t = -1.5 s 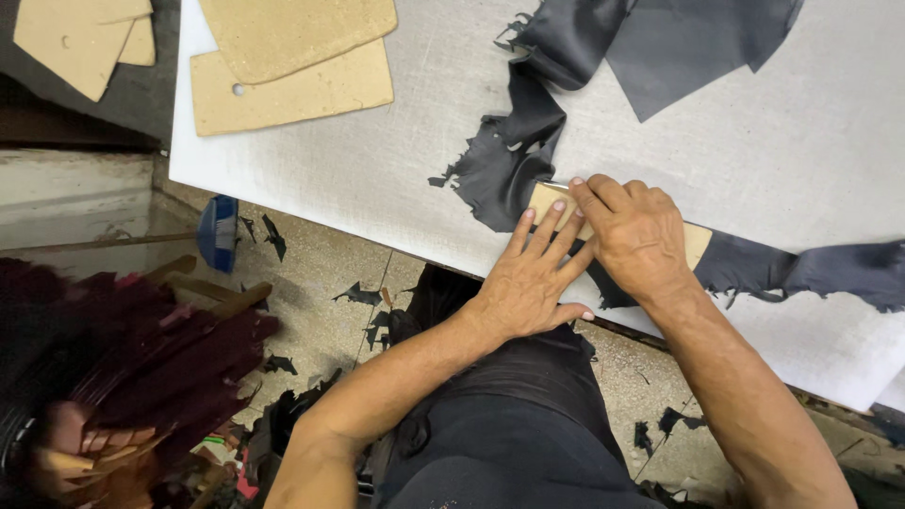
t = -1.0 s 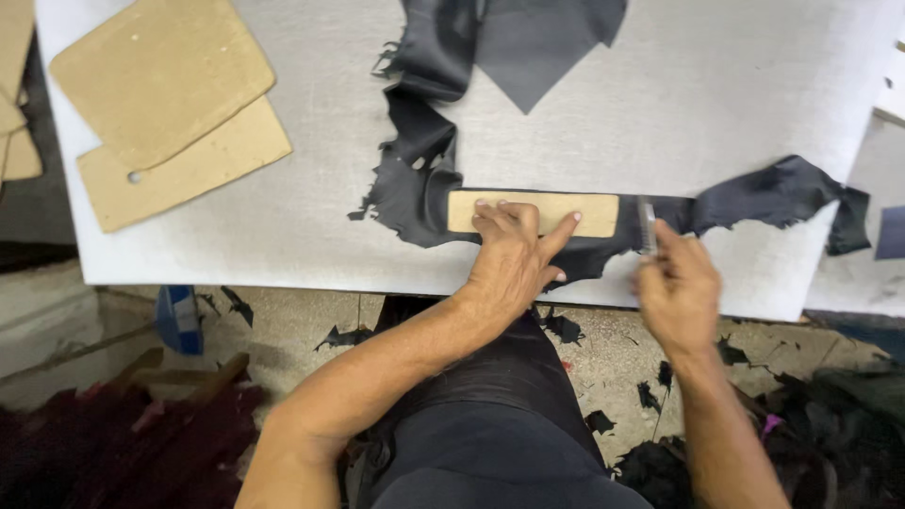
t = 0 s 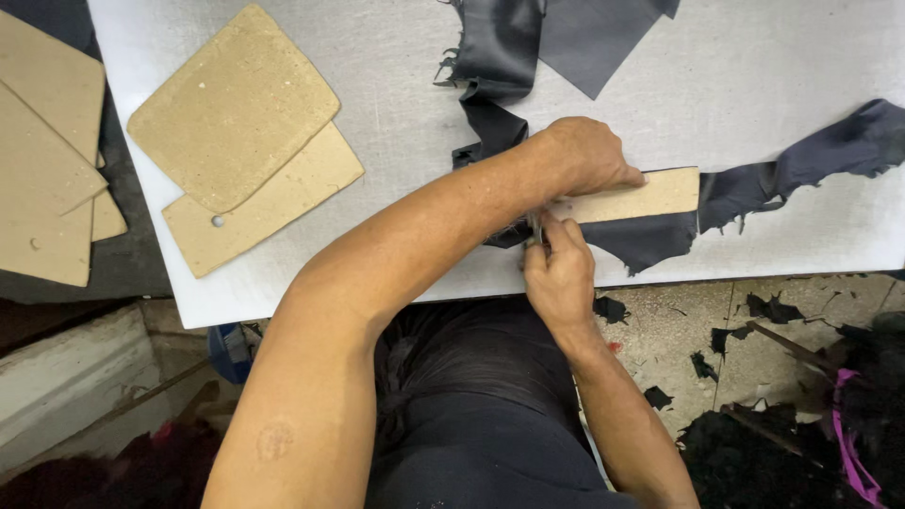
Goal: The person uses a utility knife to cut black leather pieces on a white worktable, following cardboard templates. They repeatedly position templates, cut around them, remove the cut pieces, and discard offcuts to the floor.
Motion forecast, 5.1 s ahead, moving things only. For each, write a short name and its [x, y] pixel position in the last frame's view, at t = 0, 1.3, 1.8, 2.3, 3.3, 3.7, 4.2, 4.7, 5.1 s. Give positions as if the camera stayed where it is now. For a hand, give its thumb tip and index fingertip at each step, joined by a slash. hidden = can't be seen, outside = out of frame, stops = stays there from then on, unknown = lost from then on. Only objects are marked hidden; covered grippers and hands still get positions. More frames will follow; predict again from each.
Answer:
metal utility knife: [537, 229] [727, 216] [789, 288] [833, 317] [618, 330] [633, 280] [466, 121] [712, 99] [705, 143]
narrow cardboard strip template: [622, 195] [602, 208] [671, 189] outside stops
large black leather piece: [559, 28] [559, 28] [559, 28] [559, 28] outside [462, 59] [422, 151] [584, 132] [567, 131]
rectangular black leather strip: hidden hidden [664, 206] outside hidden hidden hidden hidden hidden
ragged black leather offcut: [764, 184] [764, 184] [764, 184] [731, 193] outside outside hidden hidden hidden
left hand: [620, 188]/[619, 185] [552, 203]/[611, 196] [640, 211]/[623, 186] [818, 137]/[786, 100] [486, 117]/[456, 115] [275, 272]/[286, 274] [327, 281]/[317, 270] [538, 246]/[504, 170] [554, 157]/[515, 91]
right hand: [539, 245]/[540, 214] [734, 230]/[690, 213] [712, 294]/[715, 271] [748, 316]/[751, 299] [623, 330]/[630, 325] [630, 282]/[638, 274] [508, 129]/[543, 114] [712, 112]/[740, 115] [683, 142]/[696, 147]

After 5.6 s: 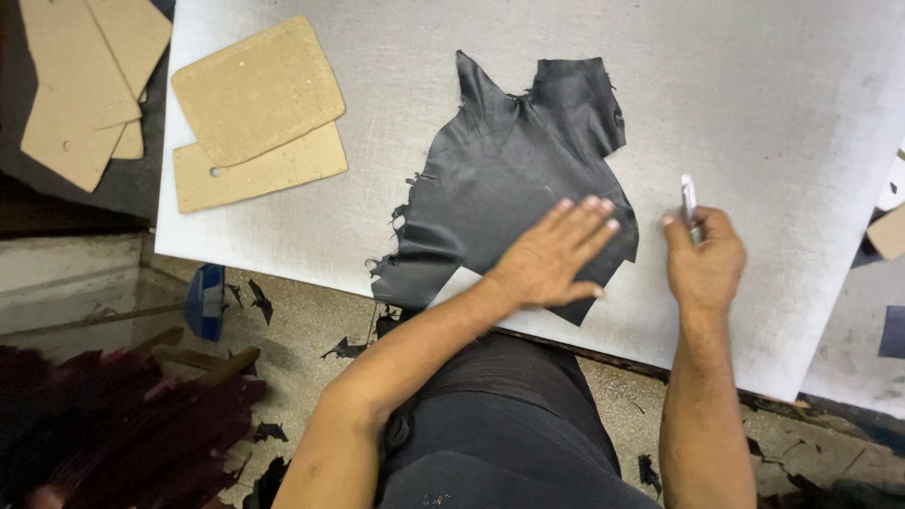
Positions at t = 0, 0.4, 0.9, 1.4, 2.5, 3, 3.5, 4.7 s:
metal utility knife: [690, 205] [764, 140] stops
large black leather piece: [520, 191] [529, 193] [542, 184] [538, 195] [528, 186] [539, 181] stops
curved pointed cardboard template with writing: [78, 120] [78, 120] [78, 120] [78, 120] [78, 120] [78, 120] [39, 92] [95, 79]
left hand: [601, 283]/[603, 209] [505, 184]/[463, 125] [496, 201]/[471, 142] [275, 151]/[221, 128] [408, 308]/[395, 305] [378, 271]/[372, 260] [181, 123]/[158, 109] [18, 131]/outside
right hand: [671, 218]/[682, 213] [605, 123]/[630, 118] [635, 122]/[647, 115] [658, 244]/[664, 240] [467, 215]/[499, 147] [437, 269]/[447, 212] [492, 270]/[496, 226] [515, 329]/[521, 324]

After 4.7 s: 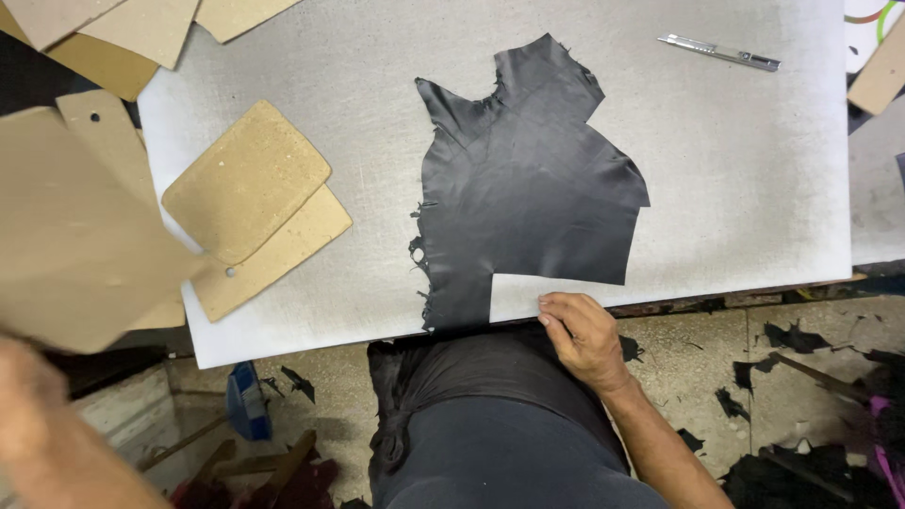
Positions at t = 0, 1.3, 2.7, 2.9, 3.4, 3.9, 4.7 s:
curved pointed cardboard template with writing: [78, 233] [535, 216] [564, 317] [566, 290] [531, 218] [644, 153] [448, 246]
left hand: [21, 307]/outside [430, 260]/[388, 250] [442, 348]/[450, 343] [434, 275]/[445, 272] [457, 226]/[439, 187] [393, 244]/[391, 229] [402, 278]/[406, 268]
right hand: [542, 314]/[545, 307] [609, 244]/[621, 212] [691, 291]/[672, 284] [687, 294]/[676, 290] [592, 290]/[605, 258] [735, 202]/[739, 202] [585, 248]/[581, 232]

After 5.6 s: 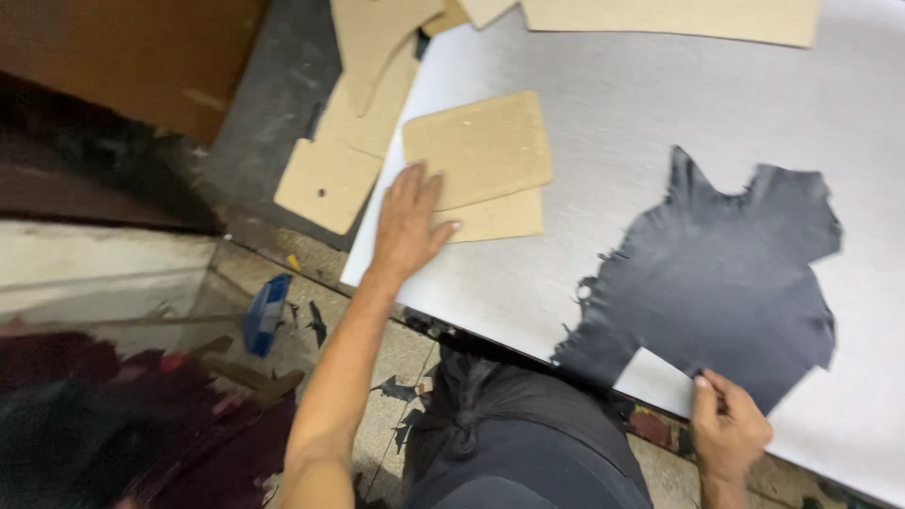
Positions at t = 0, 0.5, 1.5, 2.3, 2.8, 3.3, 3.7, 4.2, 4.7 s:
notched cardboard template with hole: [328, 180] [328, 180] [328, 180] [318, 171] [301, 180] [306, 163] [311, 147] [317, 112] [317, 112]
long tapered cardboard template with hole: [379, 116] [379, 116] [379, 116] [379, 116] [394, 98] [385, 134] stops
left hand: [458, 223]/[438, 173] [446, 223]/[426, 178] [430, 211]/[403, 175] [304, 173]/[274, 149] [296, 196]/[284, 181] unknown
right hand: [706, 378]/[711, 376] [710, 400]/[711, 389] [669, 393]/[667, 390] [683, 385]/[682, 385] [689, 425]/[689, 417] [675, 370]/[723, 348] [671, 375]/[709, 349] [674, 374]/[718, 354] [682, 386]/[715, 356]

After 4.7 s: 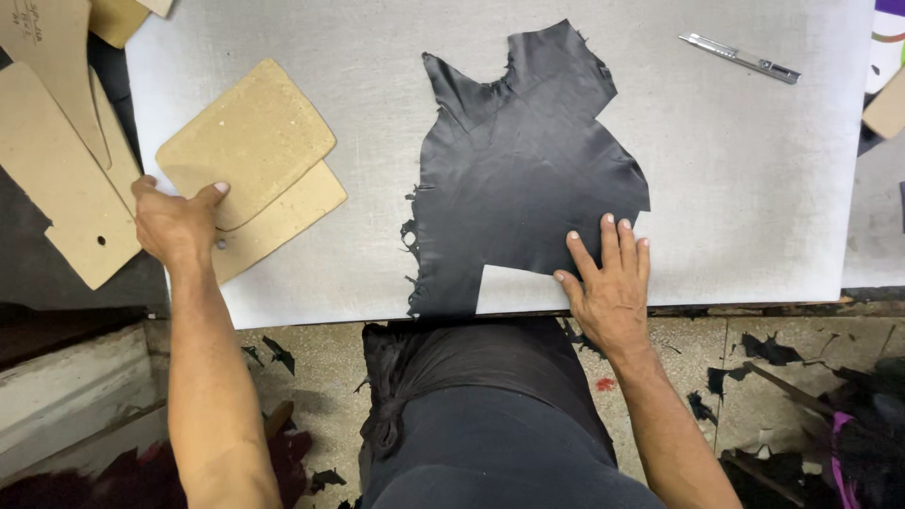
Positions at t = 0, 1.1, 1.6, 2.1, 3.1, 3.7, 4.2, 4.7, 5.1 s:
wide rounded cardboard template: [246, 144] [450, 248] [536, 219] [550, 191] [551, 199] [542, 171] [538, 164] stops
left hand: [225, 187]/[162, 187] [375, 258]/[368, 243] [520, 290]/[513, 285] [508, 278]/[508, 247] [527, 262]/[507, 208] [518, 244]/[489, 191] [507, 240]/[469, 190] [525, 271]/[466, 134] [266, 424]/[367, 303]
right hand: [556, 274]/[572, 234] [592, 300]/[589, 279] [594, 272]/[604, 235] [611, 238]/[621, 205] [596, 251]/[579, 228] [574, 231]/[569, 199] [646, 179]/[640, 155] [591, 210]/[596, 178] [593, 217]/[601, 188]

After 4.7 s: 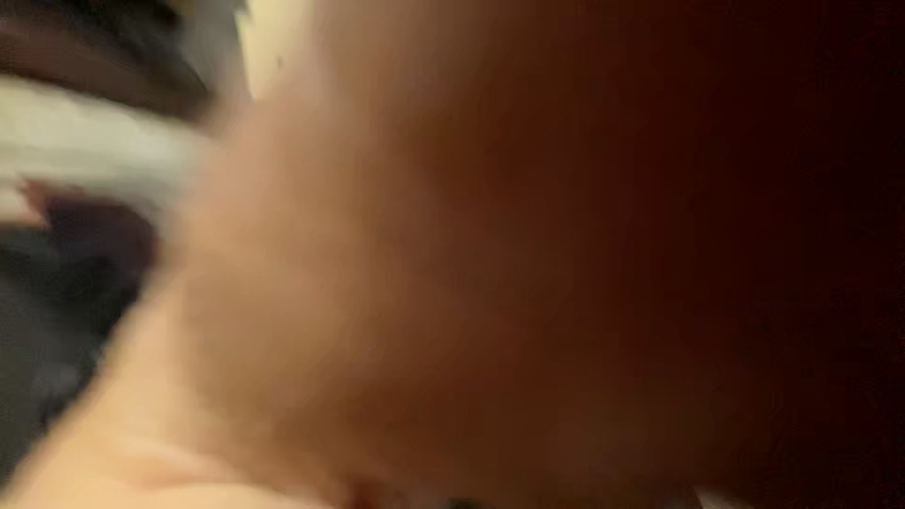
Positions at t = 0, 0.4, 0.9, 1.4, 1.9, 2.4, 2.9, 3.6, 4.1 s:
wide rounded cardboard template: [705, 230] [705, 230] [635, 281] [670, 298] [668, 299] [671, 300] [673, 304] [667, 301] [688, 262]
right hand: [727, 308]/[757, 282] [719, 316]/[750, 294] [676, 351]/[691, 326] [669, 385]/[698, 368] [666, 387]/[691, 375] [665, 392]/[689, 381] [665, 393]/[691, 383] [662, 387]/[691, 374] [722, 303]/[749, 286]

